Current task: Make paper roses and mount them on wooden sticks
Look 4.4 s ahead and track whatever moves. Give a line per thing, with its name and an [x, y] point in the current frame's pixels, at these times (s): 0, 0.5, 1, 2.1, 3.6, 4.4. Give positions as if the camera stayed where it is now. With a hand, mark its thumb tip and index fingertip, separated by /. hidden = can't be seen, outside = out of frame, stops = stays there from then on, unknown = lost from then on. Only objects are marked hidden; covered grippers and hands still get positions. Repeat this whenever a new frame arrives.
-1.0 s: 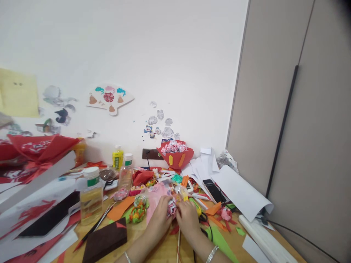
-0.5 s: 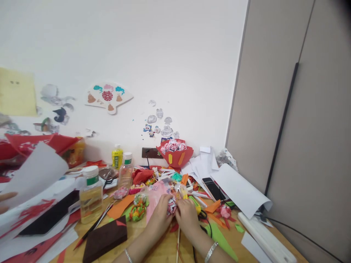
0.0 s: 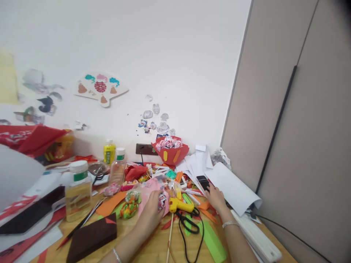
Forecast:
left hand: [160, 206]/[164, 192] [162, 205]/[165, 193] [162, 206]/[166, 194] [165, 208]/[168, 196] stops
right hand: [207, 189]/[207, 182] [220, 188]/[216, 184] [217, 191]/[213, 184] [214, 195]/[211, 185] [170, 202]/[169, 203] [169, 202]/[169, 205]

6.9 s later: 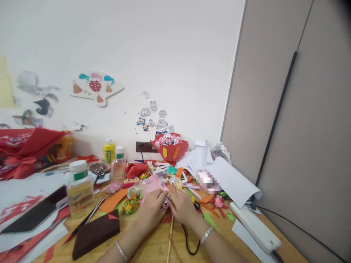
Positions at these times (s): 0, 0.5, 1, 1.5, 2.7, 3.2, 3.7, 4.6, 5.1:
left hand: [165, 204]/[169, 194] [167, 203]/[168, 193] [166, 204]/[168, 194] [166, 203]/[169, 193] [164, 202]/[169, 193] [165, 202]/[169, 192] [165, 203]/[169, 193] [166, 202]/[167, 184] [166, 203]/[167, 193]

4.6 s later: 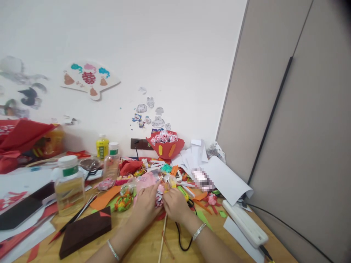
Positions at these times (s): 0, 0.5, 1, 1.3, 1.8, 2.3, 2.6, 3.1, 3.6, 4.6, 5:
left hand: [159, 201]/[161, 183] [159, 202]/[161, 192] [159, 202]/[160, 194] [159, 203]/[160, 195] [160, 202]/[160, 195] [159, 203]/[160, 194] [160, 202]/[161, 188] [160, 201]/[160, 190] [161, 200]/[160, 191] [162, 205]/[163, 192] [162, 204]/[163, 196]
right hand: [163, 200]/[163, 204] [163, 199]/[162, 202] [173, 189]/[171, 190] [207, 181]/[202, 175] [206, 184]/[205, 179] [168, 190]/[167, 191] [162, 195]/[161, 196] [164, 193]/[162, 190] [195, 183]/[195, 180] [162, 195]/[161, 196] [162, 196]/[161, 197]

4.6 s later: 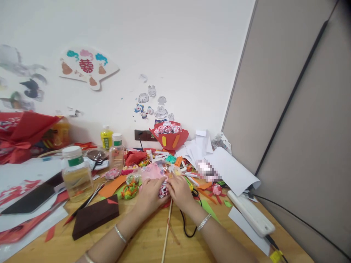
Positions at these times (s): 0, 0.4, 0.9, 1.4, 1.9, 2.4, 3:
red-and-white patterned paper rose: [163, 190] [163, 191] [163, 192] [163, 187] [161, 185] [158, 183] [156, 184]
yellow glue gun: [177, 189] [177, 189] [177, 189] [177, 189] [171, 189] [169, 196] [176, 193]
left hand: [167, 194]/[167, 181] [167, 193]/[167, 185] [168, 193]/[167, 185] [166, 189]/[163, 180] [161, 189]/[162, 178] [161, 186]/[158, 177] [160, 186]/[157, 180]
right hand: [166, 184]/[166, 186] [166, 185]/[165, 187] [166, 185]/[165, 187] [192, 172]/[187, 171] [176, 183]/[176, 183] [175, 184]/[172, 185] [207, 166]/[205, 169]

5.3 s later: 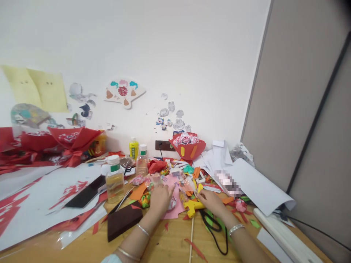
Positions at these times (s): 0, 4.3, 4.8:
curled white paper sheet: [259, 187] [252, 174] [254, 176]

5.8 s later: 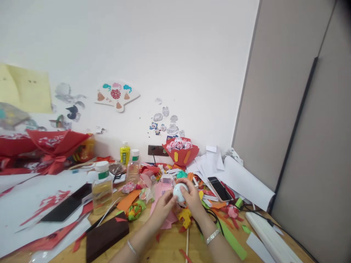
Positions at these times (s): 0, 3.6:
right hand: [182, 185]/[179, 180] [175, 201]/[175, 187]

